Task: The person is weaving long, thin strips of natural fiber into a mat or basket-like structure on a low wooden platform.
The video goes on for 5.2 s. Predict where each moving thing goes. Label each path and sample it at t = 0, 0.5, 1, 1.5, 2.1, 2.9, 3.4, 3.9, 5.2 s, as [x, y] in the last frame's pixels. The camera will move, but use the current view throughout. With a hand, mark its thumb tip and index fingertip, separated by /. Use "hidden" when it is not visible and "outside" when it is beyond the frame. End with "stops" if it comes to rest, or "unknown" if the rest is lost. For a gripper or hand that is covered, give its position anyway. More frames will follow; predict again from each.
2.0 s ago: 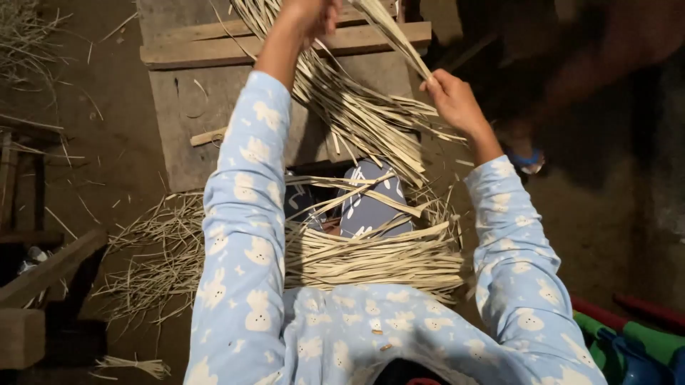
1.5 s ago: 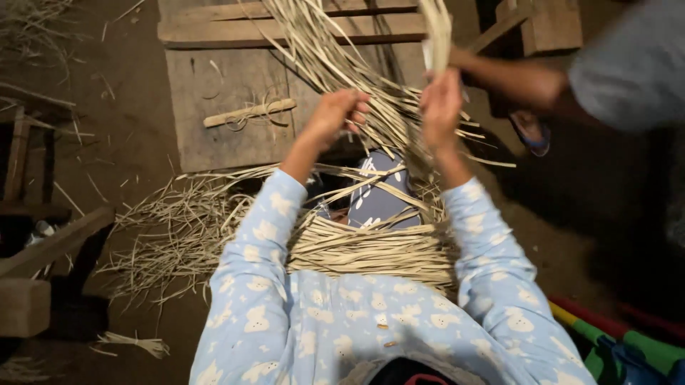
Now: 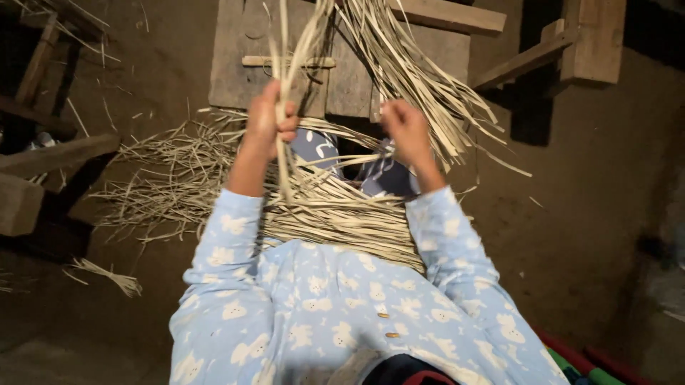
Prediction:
small bunch of pale fiber strips: [294, 66] [310, 41] [347, 69] [355, 85] [335, 68] [346, 67] [344, 107] [355, 147] [417, 221]
long pale fiber strip: hidden hidden hidden hidden hidden [443, 62] [451, 42] [414, 122] [430, 157]
left hand: [276, 77]/[288, 92] [291, 102]/[296, 110] [324, 151]/[330, 157] [324, 145]/[333, 148] [320, 140]/[330, 133] [327, 142]/[336, 139] [343, 151]/[345, 140] [353, 168]/[355, 154] [409, 230]/[429, 227]
right hand: [383, 110]/[379, 109] [361, 41]/[354, 27] [409, 71]/[406, 56] [430, 129]/[425, 125] [448, 37]/[442, 58] [461, 79]/[461, 74] [456, 56]/[447, 39] [411, 160]/[406, 146] [424, 180]/[426, 164]

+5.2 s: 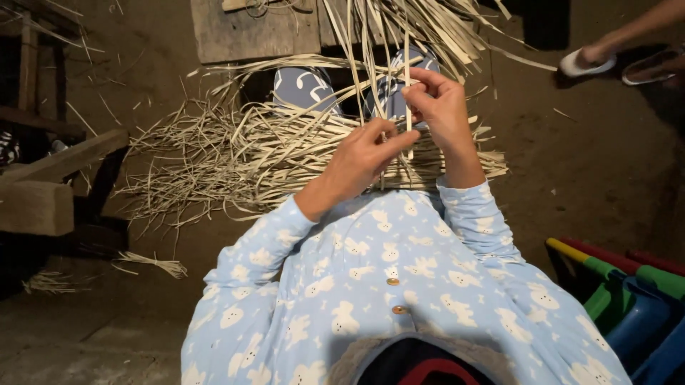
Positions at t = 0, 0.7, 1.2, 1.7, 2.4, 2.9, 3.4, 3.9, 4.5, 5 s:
long pale fiber strip: [407, 59] [405, 45] [421, 39] [422, 37] [420, 40] [417, 41] [420, 41] [397, 42] [407, 38] [412, 39]
left hand: [397, 147]/[416, 136] [408, 105]/[418, 97] [407, 114]/[412, 110] [406, 121]/[412, 121] [403, 125]/[409, 125] [402, 128]/[408, 128] [404, 131]/[405, 132] [406, 130]/[411, 126] [410, 129]/[413, 125] [411, 130]/[415, 121]
right hand: [406, 91]/[407, 73] [417, 105]/[420, 89] [409, 114]/[416, 106] [405, 118]/[412, 112] [405, 120]/[411, 113] [404, 121]/[409, 114] [404, 119]/[411, 111] [408, 118]/[413, 114] [406, 119]/[411, 113] [411, 117]/[418, 110]

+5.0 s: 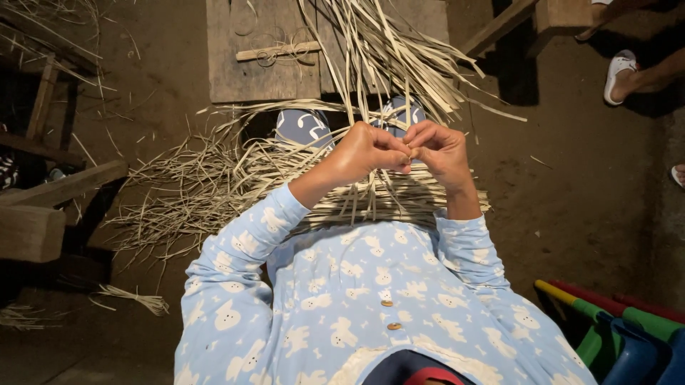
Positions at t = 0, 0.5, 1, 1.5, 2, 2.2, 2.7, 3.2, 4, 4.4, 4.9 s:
long pale fiber strip: [407, 86] [412, 86] [412, 86] [381, 85] [396, 74] [396, 75] [380, 82] [411, 84] [402, 83] [402, 83] [387, 83]
left hand: [407, 161]/[410, 153] [408, 162]/[413, 157] [409, 159]/[413, 156] [411, 146]/[413, 149] [408, 136]/[413, 136] [409, 138]/[410, 138] [410, 140]/[413, 135] [408, 138]/[411, 137] [401, 140]/[402, 139] [403, 138]/[396, 139] [393, 121]/[392, 117]
right hand: [406, 151]/[412, 146] [405, 152]/[410, 146] [407, 152]/[412, 147] [414, 140]/[415, 137] [425, 134]/[415, 139] [416, 140]/[412, 145] [415, 138]/[413, 138] [411, 138]/[406, 138] [406, 139]/[400, 140] stops

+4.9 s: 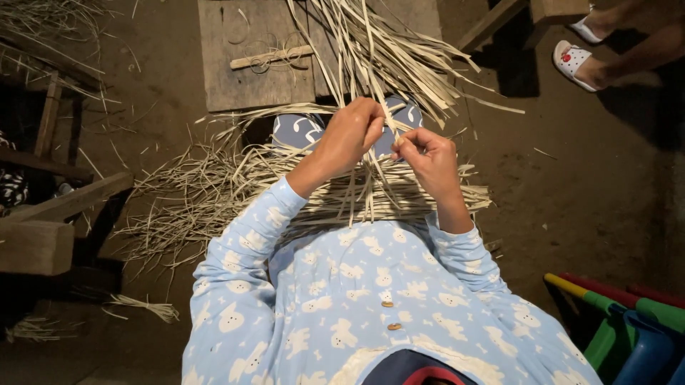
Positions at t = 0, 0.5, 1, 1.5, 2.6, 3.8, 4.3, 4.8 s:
long pale fiber strip: [375, 83] [376, 84] [435, 90] [403, 87] [359, 122] hidden hidden hidden
long pale fiber strip: hidden hidden hidden hidden [417, 80] [451, 97] [394, 89] [390, 93]
left hand: [381, 121]/[380, 118] [394, 119]/[391, 122] outside/[259, 11] [400, 101]/[389, 125] [354, 148]/[344, 118] [403, 82]/[407, 76] [435, 131]/[440, 127] [425, 130]/[432, 130]
right hand: [395, 141]/[390, 148] [396, 148]/[392, 151] [461, 151]/[458, 150] [419, 148]/[418, 142] [449, 110]/[451, 105] [514, 132]/[538, 131] [439, 131]/[446, 129] [432, 133]/[435, 127]

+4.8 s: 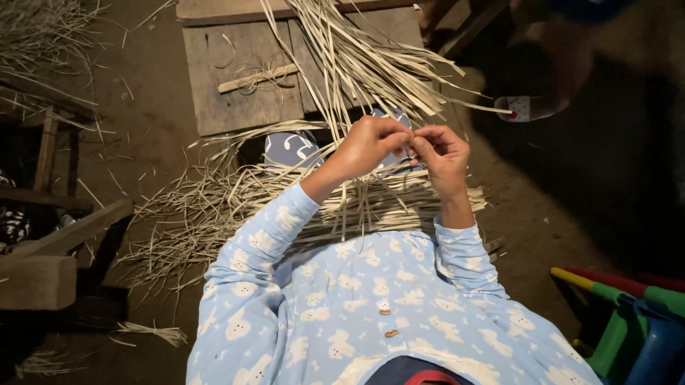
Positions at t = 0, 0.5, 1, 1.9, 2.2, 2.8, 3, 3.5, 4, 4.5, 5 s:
long pale fiber strip: [369, 105] [371, 98] [402, 104] [378, 118] [376, 127] [377, 129] [375, 127] [369, 119] stops
left hand: [405, 138]/[413, 137] [406, 127]/[413, 121] [398, 107]/[406, 100] [428, 150]/[433, 149] [431, 159]/[436, 153] [435, 161]/[440, 155] [427, 154]/[432, 149] [413, 156]/[419, 157] [411, 158]/[414, 161] [410, 155]/[417, 158] [408, 158]/[413, 161]
right hand: [415, 139]/[417, 133] [414, 134]/[413, 127] [490, 96]/[486, 97] [435, 147]/[437, 147] [435, 152]/[436, 148] [431, 154]/[433, 149] [430, 149]/[430, 148] [415, 156]/[421, 150] [412, 158]/[416, 152] [413, 156]/[416, 150] [411, 162]/[417, 156]

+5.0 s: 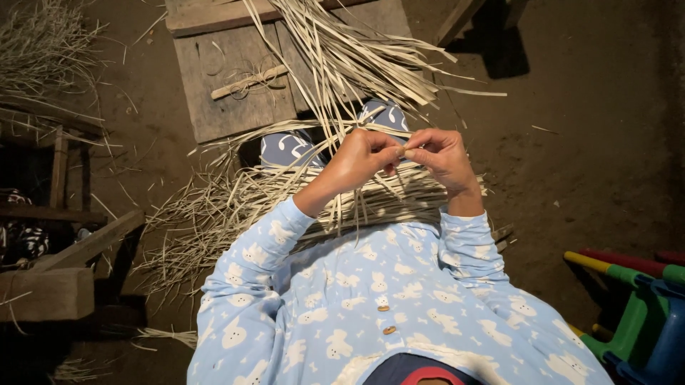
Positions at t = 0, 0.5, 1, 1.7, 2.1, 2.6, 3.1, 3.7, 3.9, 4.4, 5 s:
long pale fiber strip: [359, 118] [358, 118] [355, 119] [359, 119] [417, 110] [439, 111] [352, 128] [331, 124] [309, 105] [274, 81] [311, 104]
left hand: [397, 154]/[403, 156] [400, 152]/[403, 157] [397, 139]/[402, 140] [396, 141]/[399, 141] [346, 131]/[350, 131] [237, 73]/[242, 75] [366, 127]/[380, 135] [343, 160]/[338, 162] [302, 131]/[308, 133] [266, 120]/[271, 117] [307, 139]/[309, 136]
right hand: [402, 157]/[408, 151] [398, 155]/[405, 149] [403, 137]/[401, 137] [421, 123]/[418, 128] [512, 112]/[512, 117] [538, 123]/[532, 120] [393, 196]/[393, 196] [377, 95]/[376, 90] [355, 98]/[355, 95] [342, 87]/[344, 85] [350, 78]/[350, 77]

